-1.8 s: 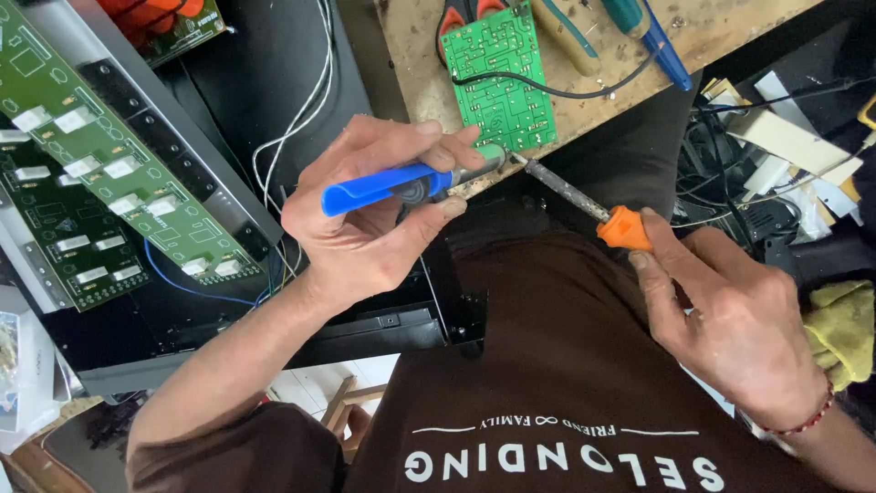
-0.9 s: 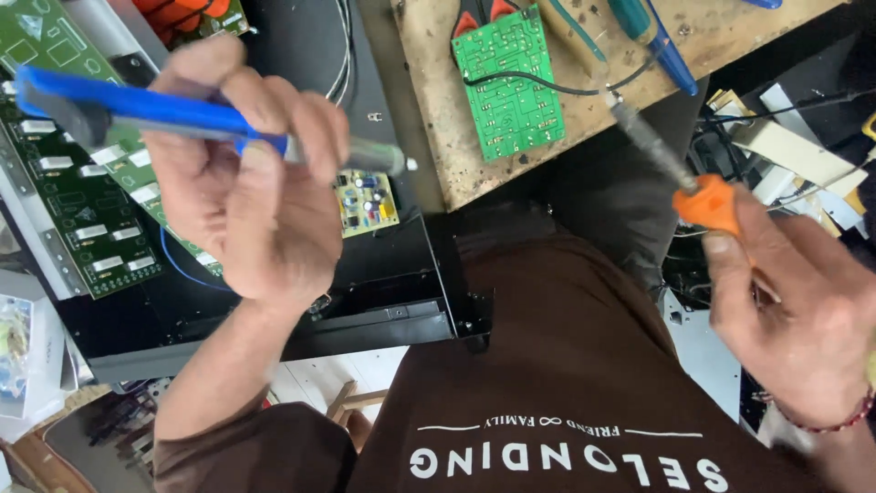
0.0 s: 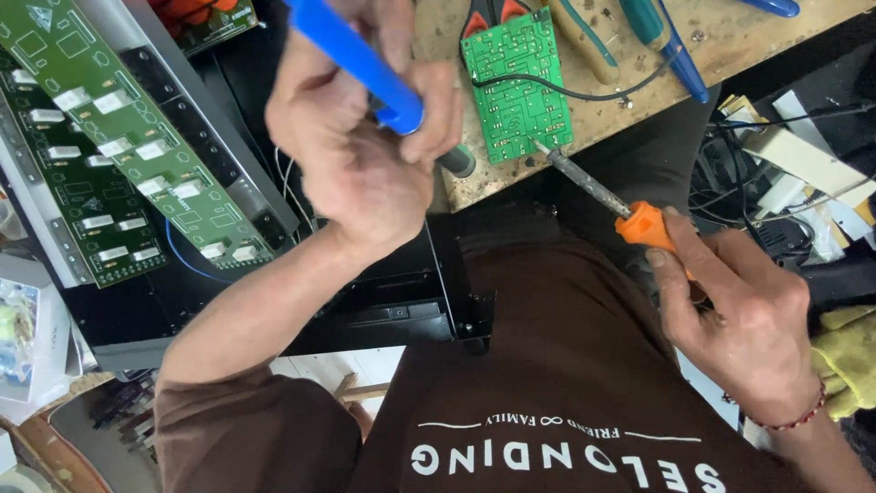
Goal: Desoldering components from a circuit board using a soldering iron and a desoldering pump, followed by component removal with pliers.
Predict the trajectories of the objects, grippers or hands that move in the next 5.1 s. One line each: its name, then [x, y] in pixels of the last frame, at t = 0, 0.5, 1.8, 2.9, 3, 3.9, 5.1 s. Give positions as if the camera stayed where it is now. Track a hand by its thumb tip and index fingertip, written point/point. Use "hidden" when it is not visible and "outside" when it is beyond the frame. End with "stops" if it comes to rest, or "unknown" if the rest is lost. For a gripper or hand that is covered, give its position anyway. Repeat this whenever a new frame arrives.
blue and silver desoldering pump: [405, 115] [485, 215] [505, 278] [448, 78] [471, 75] [363, 69] [407, 118]
orange-handled soldering iron: [641, 223] [634, 135] [673, 289] [686, 220] [677, 229] [684, 216] [628, 238]
left hand: [354, 70]/[384, 69] [334, 120]/[573, 173] [489, 214]/[531, 222] [455, 97]/[473, 20] [493, 97]/[487, 22] [386, 91]/[368, 40] [425, 158]/[392, 104]
right hand: [664, 253]/[670, 219] [597, 214]/[561, 180] [532, 313]/[526, 317] [711, 264]/[717, 208] [702, 270]/[710, 220] [689, 261]/[706, 219] [650, 273]/[658, 225]

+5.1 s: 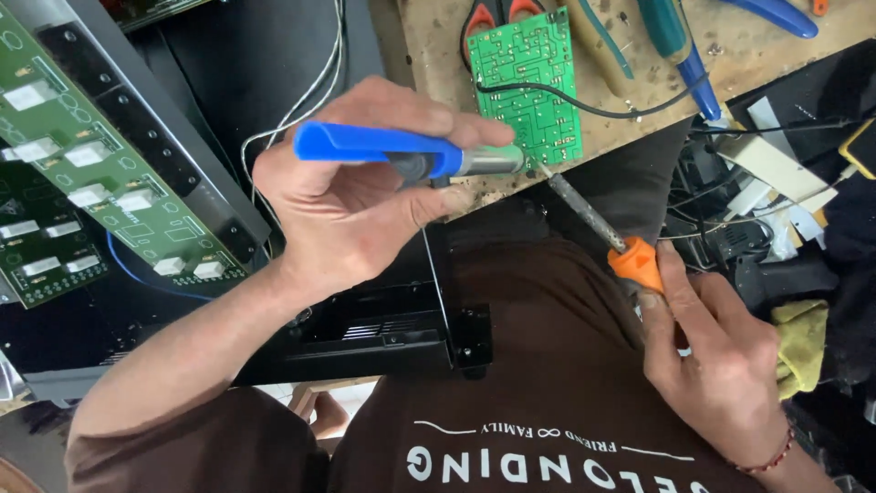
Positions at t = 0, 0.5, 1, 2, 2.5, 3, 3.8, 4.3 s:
blue and silver desoldering pump: [441, 159] [449, 163] [449, 163] [444, 161] [436, 159] [450, 165] [466, 183] [497, 206]
left hand: [458, 204]/[425, 143] [483, 200]/[452, 138] [479, 202]/[454, 158] [463, 200]/[441, 147] [456, 203]/[432, 134] [481, 200]/[455, 153] [497, 213]/[475, 171] [525, 214]/[519, 186]

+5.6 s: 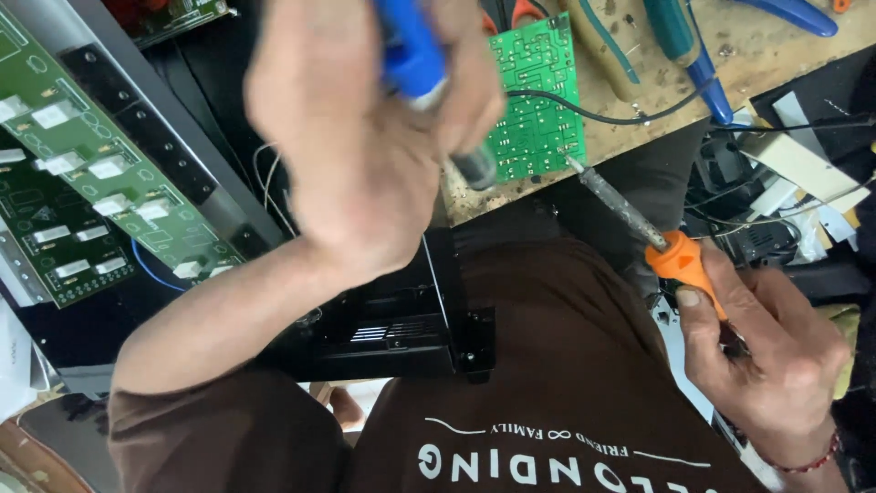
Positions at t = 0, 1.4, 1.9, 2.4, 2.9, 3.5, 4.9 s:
blue and silver desoldering pump: [418, 75] [489, 146] [480, 192] [475, 183] [492, 197] [348, 182] [490, 181]
orange-handled soldering iron: [672, 255] [661, 257] [656, 258] [656, 260] [697, 262] [666, 262] [655, 264]
left hand: [352, 22]/[445, 58] [540, 195]/[524, 116] [522, 213]/[501, 176] [519, 214]/[493, 163] [529, 204]/[519, 166] [129, 154]/[406, 204] [528, 210]/[501, 128]
right hand: [688, 291]/[707, 248] [679, 293]/[690, 251] [680, 299]/[690, 254] [673, 301]/[686, 254] [713, 313]/[728, 265] [683, 306]/[701, 261] [677, 300]/[688, 258]

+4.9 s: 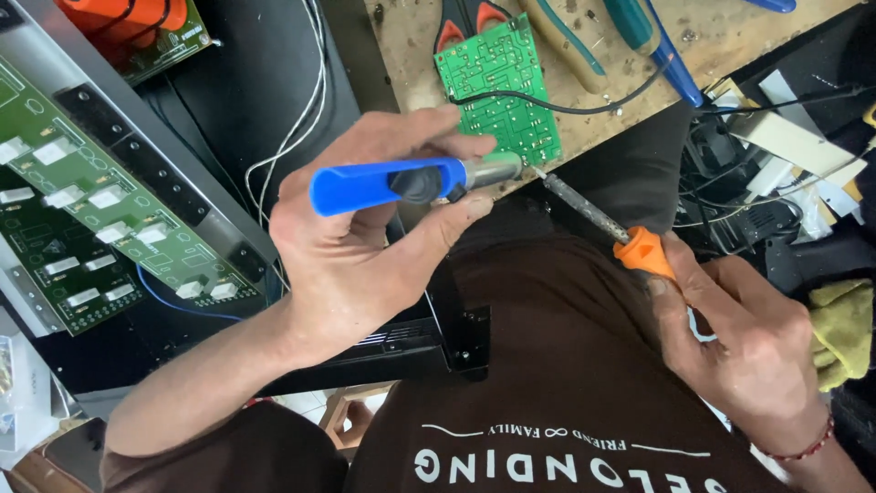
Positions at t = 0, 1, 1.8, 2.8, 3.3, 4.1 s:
blue and silver desoldering pump: [446, 177] [454, 194] [289, 193] [472, 57] [437, 129] [435, 148]
orange-handled soldering iron: [639, 249] [638, 249] [679, 248] [647, 237] stops
left hand: [487, 202]/[449, 126] [494, 216]/[469, 155] [282, 200]/[350, 133] [513, 89]/[509, 13] [489, 160]/[467, 118] [486, 171]/[448, 107]
right hand: [664, 283]/[670, 241] [661, 281]/[666, 241] [701, 291]/[716, 247] [671, 275]/[679, 239] stops

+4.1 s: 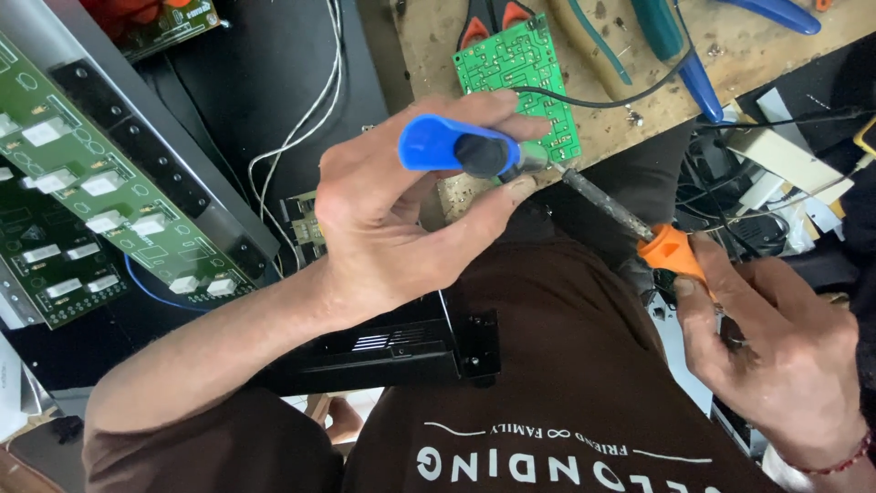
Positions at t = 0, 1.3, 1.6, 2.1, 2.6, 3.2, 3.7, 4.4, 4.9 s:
blue and silver desoldering pump: [490, 153] [327, 129] [386, 92] [478, 77] outside outside stops
orange-handled soldering iron: [664, 248] [672, 240] [672, 241] [670, 238] [726, 229] [731, 234] [762, 135] [708, 159] [660, 289]
small green circuit board with black wire: [517, 85] [517, 85] [517, 85] [517, 85] [517, 85] [560, 161] [596, 357] [518, 485] outside
left hand: [531, 178]/[506, 110] [146, 79]/[411, 100] [338, 10]/outside [517, 106]/[521, 19] outside [529, 73]/[531, 19] [427, 216]/[426, 182] [421, 359]/[430, 168] [443, 338]/[398, 235]
right hand: [685, 289]/[698, 246] [692, 285]/[710, 238] [692, 283]/[708, 236] [691, 281]/[708, 233] [734, 273]/[755, 237] [748, 274]/[757, 249] [636, 200]/[642, 185] [548, 232]/[566, 204] [684, 317]/[717, 268]

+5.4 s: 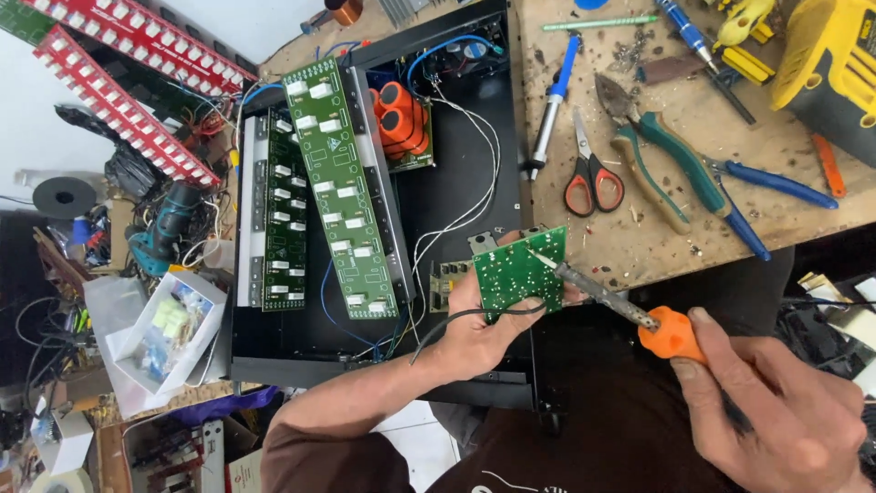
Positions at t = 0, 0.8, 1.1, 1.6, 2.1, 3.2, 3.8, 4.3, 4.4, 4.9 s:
orange-handled soldering iron: [665, 331] [670, 335] [667, 340] [667, 338] [683, 333] [646, 323] [652, 340] [658, 339] [662, 337] [703, 318]
small green circuit board with black wire: [520, 275] [522, 267] [520, 271] [515, 270] [515, 266] [520, 258] [523, 262] [521, 261] [523, 259] [514, 257]
left hand: [537, 305]/[522, 238] [526, 280]/[518, 233] [524, 283]/[521, 255] [515, 279]/[520, 264] [530, 298]/[549, 258] [531, 283]/[516, 225] [523, 278]/[516, 223] [509, 273]/[508, 220] [508, 274]/[512, 219] [529, 287]/[541, 249]
right hand: [685, 353]/[699, 316] [682, 361]/[696, 330] [690, 381]/[688, 328] [677, 364]/[694, 329] [691, 364]/[718, 333] [657, 347]/[676, 317] [683, 367]/[649, 373] [663, 359]/[689, 331] [669, 352]/[691, 328] [714, 337]/[738, 323]

